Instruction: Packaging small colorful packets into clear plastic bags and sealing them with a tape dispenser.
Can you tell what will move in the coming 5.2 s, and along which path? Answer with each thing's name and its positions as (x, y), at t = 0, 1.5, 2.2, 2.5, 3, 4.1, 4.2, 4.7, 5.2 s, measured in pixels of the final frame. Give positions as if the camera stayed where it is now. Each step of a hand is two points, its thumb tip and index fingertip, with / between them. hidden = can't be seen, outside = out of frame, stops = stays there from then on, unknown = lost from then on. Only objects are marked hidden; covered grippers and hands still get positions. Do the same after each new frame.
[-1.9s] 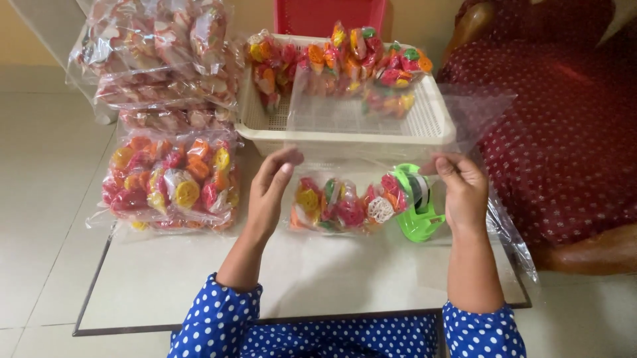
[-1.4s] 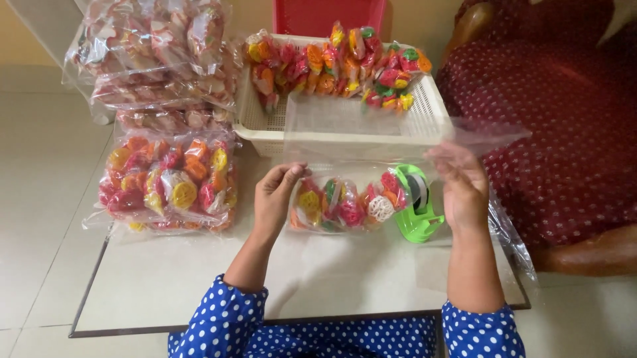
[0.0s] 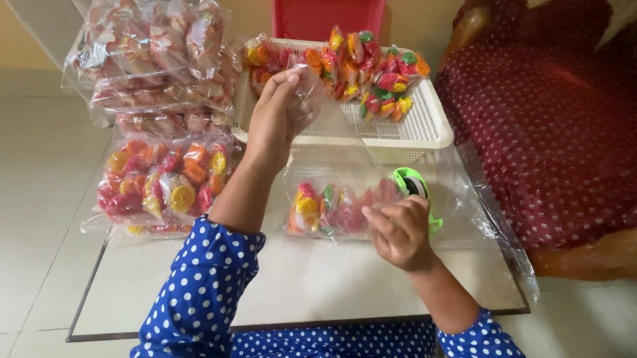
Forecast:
clear plastic bag of colorful packets: (340, 194) (337, 190) (331, 190) (328, 184) (325, 184) (335, 183) (335, 183) (336, 194) (337, 193)
left hand: (293, 80)/(297, 74) (297, 67)/(303, 51) (303, 63)/(314, 57) (303, 65)/(315, 61) (302, 92)/(311, 78) (303, 205)/(286, 164) (303, 197)/(291, 167) (303, 180)/(298, 170) (301, 178)/(297, 172)
right hand: (373, 216)/(364, 212) (402, 208)/(401, 208) (393, 192)/(406, 161) (307, 240)/(295, 195) (320, 222)/(299, 198) (314, 231)/(298, 217) (312, 230)/(298, 214) (384, 206)/(407, 158) (376, 194)/(389, 142)

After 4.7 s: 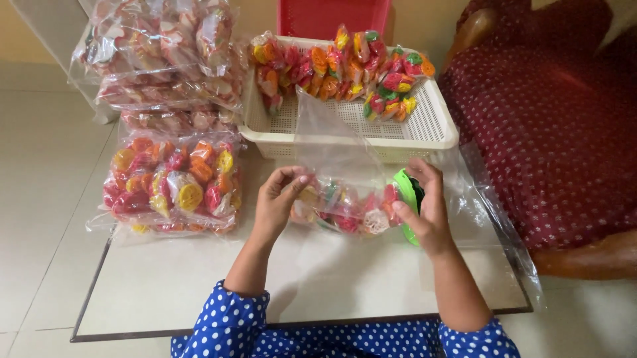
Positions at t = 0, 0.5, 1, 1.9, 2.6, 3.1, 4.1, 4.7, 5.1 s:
left hand: (312, 179)/(305, 168) (309, 177)/(304, 170) (311, 176)/(307, 170) (311, 194)/(299, 154) (311, 179)/(301, 166) (304, 179)/(308, 187) (314, 184)/(318, 194) (316, 190)/(307, 156) (314, 186)/(314, 158)
right hand: (393, 205)/(416, 157) (385, 193)/(398, 141) (363, 177)/(368, 118) (354, 154)/(351, 130) (360, 149)/(355, 143) (396, 197)/(392, 173) (385, 196)/(391, 172) (387, 186)/(392, 167) (384, 184)/(391, 168)

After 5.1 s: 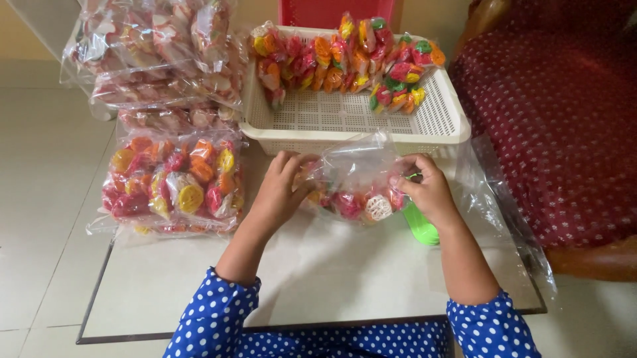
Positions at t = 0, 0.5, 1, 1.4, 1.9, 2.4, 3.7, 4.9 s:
left hand: (317, 184)/(316, 155) (339, 169)/(326, 156) (335, 165)/(322, 162) (338, 166)/(323, 165) (333, 163)/(323, 159) (341, 160)/(347, 136) (335, 154)/(341, 162) (337, 163)/(340, 167)
right hand: (391, 181)/(398, 165) (389, 181)/(398, 165) (391, 163)/(403, 146) (392, 125)/(396, 125) (383, 170)/(388, 130) (383, 170)/(385, 141) (372, 166)/(373, 142) (371, 181)/(362, 162)

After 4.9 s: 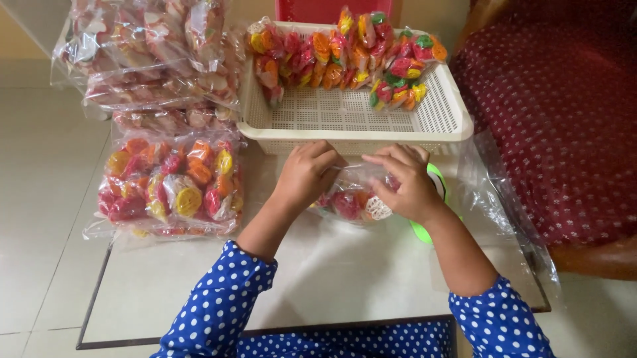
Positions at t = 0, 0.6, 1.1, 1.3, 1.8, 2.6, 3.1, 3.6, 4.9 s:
clear plastic bag of colorful packets: (354, 194) (352, 195) (350, 194) (350, 194) (347, 193) (346, 193) (352, 194) (355, 182) (359, 178)
left hand: (337, 162)/(340, 167) (338, 199)/(346, 173) (332, 184)/(336, 185) (328, 186)/(336, 186) (310, 192)/(323, 176) (311, 186)/(312, 186) (343, 195)/(344, 190) (343, 180)/(344, 178) (344, 177)/(347, 174)
right hand: (372, 181)/(363, 162) (374, 182)/(363, 185) (375, 195)/(363, 191) (377, 190)/(363, 191) (379, 185)/(364, 189) (377, 188)/(364, 193) (378, 187)/(365, 192) (393, 178)/(382, 170) (439, 207)/(442, 209)

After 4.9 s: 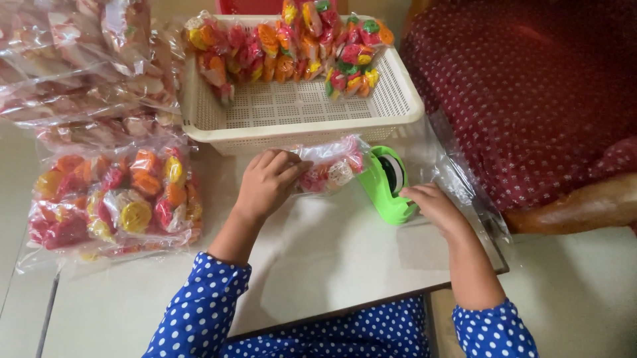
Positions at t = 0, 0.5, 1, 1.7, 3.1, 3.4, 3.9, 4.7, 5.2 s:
clear plastic bag of colorful packets: (318, 169) (319, 167) (317, 168) (319, 169) (311, 170) (309, 169) (312, 168) (308, 172) (310, 202)
left hand: (303, 170)/(306, 167) (303, 167)/(305, 166) (300, 169)/(303, 167) (302, 170)/(303, 168) (302, 171)/(301, 169) (303, 171)/(300, 170) (303, 171)/(301, 167) (274, 195)/(250, 145) (272, 179)/(253, 176)
right hand: (400, 188)/(405, 190) (415, 188)/(415, 185) (412, 206)/(413, 206) (415, 208)/(409, 213) (321, 165)/(338, 146) (322, 163)/(333, 151) (327, 173)/(334, 163) (347, 190)/(353, 146) (348, 167)/(354, 144)

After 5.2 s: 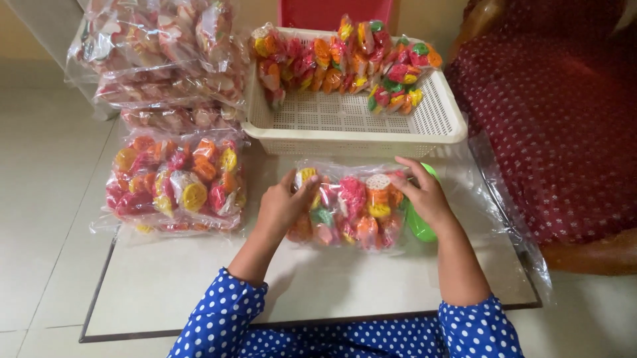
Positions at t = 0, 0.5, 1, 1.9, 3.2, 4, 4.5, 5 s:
left hand: (317, 179)/(296, 175) (296, 192)/(287, 192) (325, 219)/(284, 192) (322, 222)/(296, 194) (347, 228)/(299, 193) (296, 231)/(291, 214) (322, 235)/(295, 210) (308, 223)/(295, 209)
right hand: (388, 178)/(396, 157) (366, 209)/(363, 187) (349, 230)/(352, 199) (372, 233)/(361, 220) (387, 235)/(379, 209) (333, 252)/(328, 231) (348, 242)/(344, 208) (338, 235)/(336, 196)

